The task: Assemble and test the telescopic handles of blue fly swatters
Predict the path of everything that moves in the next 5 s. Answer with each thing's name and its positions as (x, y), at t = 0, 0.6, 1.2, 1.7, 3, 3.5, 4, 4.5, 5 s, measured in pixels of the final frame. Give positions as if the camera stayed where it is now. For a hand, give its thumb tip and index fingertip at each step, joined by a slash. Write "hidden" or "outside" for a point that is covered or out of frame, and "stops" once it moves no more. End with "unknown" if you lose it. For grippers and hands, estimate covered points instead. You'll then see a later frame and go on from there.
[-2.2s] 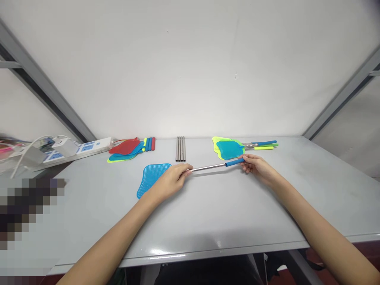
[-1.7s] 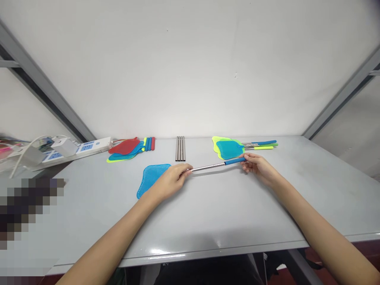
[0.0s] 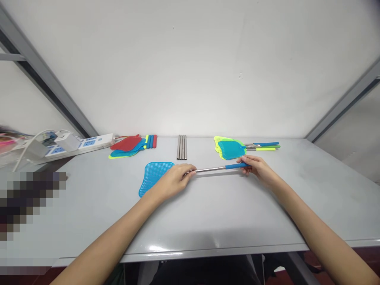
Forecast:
blue fly swatter with metal rod: (156, 176) (160, 178) (166, 181) (164, 190) (160, 190) (157, 191) (157, 191) (156, 193) (159, 188)
blue handle grip: (237, 165) (234, 174) (240, 183) (239, 185) (227, 183) (223, 189) (224, 187) (217, 189) (219, 185)
left hand: (195, 172)/(199, 174) (201, 178)/(205, 179) (206, 185)/(209, 185) (207, 190)/(203, 194) (205, 188)/(202, 192) (201, 193)/(200, 194) (206, 191)/(201, 193) (210, 193)/(204, 197) (208, 187)/(199, 194)
right hand: (242, 157)/(238, 163) (239, 158)/(231, 161) (238, 157)/(229, 156) (237, 160)/(230, 163) (228, 177)/(235, 191) (225, 184)/(234, 197) (223, 182)/(233, 193) (220, 187)/(228, 200) (221, 182)/(226, 195)

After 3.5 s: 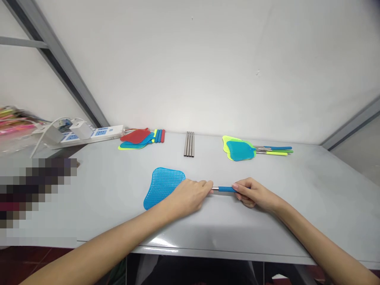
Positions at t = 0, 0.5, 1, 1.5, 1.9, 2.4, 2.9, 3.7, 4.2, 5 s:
left hand: (208, 192)/(207, 193) (213, 190)/(208, 192) (218, 192)/(211, 196) (215, 186)/(206, 192) (213, 183)/(204, 189) (215, 195)/(208, 199) (214, 193)/(206, 198) (213, 191)/(206, 198) (212, 189)/(204, 198) (212, 187)/(205, 196)
right hand: (233, 185)/(242, 199) (232, 183)/(241, 195) (229, 187)/(236, 201) (229, 182)/(234, 197) (232, 180)/(241, 195) (234, 193)/(238, 205) (231, 193)/(235, 203) (229, 192)/(230, 201) (228, 191)/(225, 199) (227, 188)/(227, 199)

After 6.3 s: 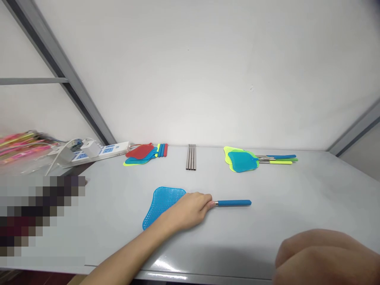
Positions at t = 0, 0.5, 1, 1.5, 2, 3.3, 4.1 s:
blue fly swatter with metal rod: (164, 203) (164, 204) (164, 204) (164, 201) (163, 201) (184, 198) (188, 197)
blue handle grip: (234, 203) (234, 202) (236, 201) (232, 204) (223, 205) hidden hidden
left hand: (214, 202)/(207, 211) (214, 202)/(208, 211) (215, 201)/(210, 210) (215, 203)/(207, 211) (215, 203)/(208, 212) (218, 211)/(215, 217) (222, 212)/(219, 217)

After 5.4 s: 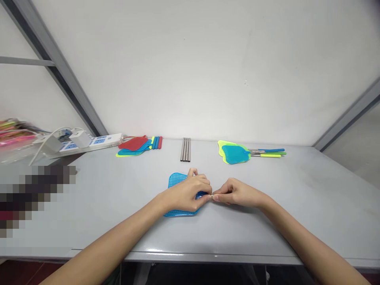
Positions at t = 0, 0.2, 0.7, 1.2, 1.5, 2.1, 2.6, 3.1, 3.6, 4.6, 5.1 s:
blue fly swatter with metal rod: (181, 189) (180, 190) (181, 188) (187, 190) (193, 191) stops
left hand: (210, 198)/(208, 203) (208, 198)/(207, 203) (210, 198)/(207, 203) (192, 168)/(192, 166) (198, 172)/(199, 172) (200, 175)/(202, 173) (199, 172)/(202, 172) (199, 171)/(202, 172) (198, 170)/(201, 171) (193, 170)/(198, 170) (193, 169)/(199, 170)
right hand: (216, 199)/(233, 201) (216, 198)/(233, 201) (216, 199)/(230, 206) (215, 194)/(220, 205) (216, 194)/(228, 205) (218, 194)/(225, 207) (217, 194)/(218, 205) (217, 193)/(223, 205) stops

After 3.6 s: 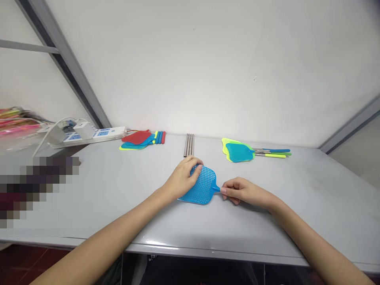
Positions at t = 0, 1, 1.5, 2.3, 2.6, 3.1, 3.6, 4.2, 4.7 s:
left hand: (202, 166)/(205, 168) (197, 166)/(202, 166) (197, 165)/(203, 166) (188, 156)/(194, 162) (190, 156)/(194, 162) (191, 158)/(194, 162) (192, 158)/(194, 163) (193, 156)/(193, 160) (190, 156)/(193, 159)

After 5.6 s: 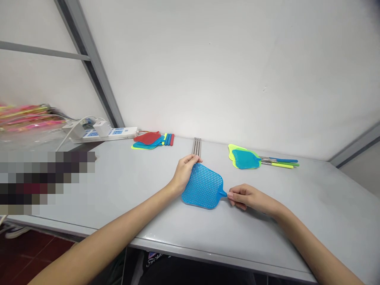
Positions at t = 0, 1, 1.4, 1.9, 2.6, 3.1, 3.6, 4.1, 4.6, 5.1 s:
blue fly swatter with metal rod: (203, 187) (203, 186) (203, 187) (203, 187) (204, 186) (196, 184) (197, 182) (197, 184) (198, 185) (195, 183)
left hand: (200, 157)/(202, 162) (197, 156)/(199, 161) (196, 155)/(198, 160) (196, 154)/(198, 160) (227, 193)/(228, 189) (226, 199)/(223, 202) (226, 200)/(223, 206) (225, 201)/(223, 207) (224, 202)/(225, 208) (223, 200)/(220, 205)
right hand: (228, 194)/(235, 207) (229, 194)/(235, 207) (229, 194)/(235, 207) (228, 194)/(235, 207) (228, 194)/(234, 208) (226, 196)/(232, 209) (228, 200)/(236, 210) stops

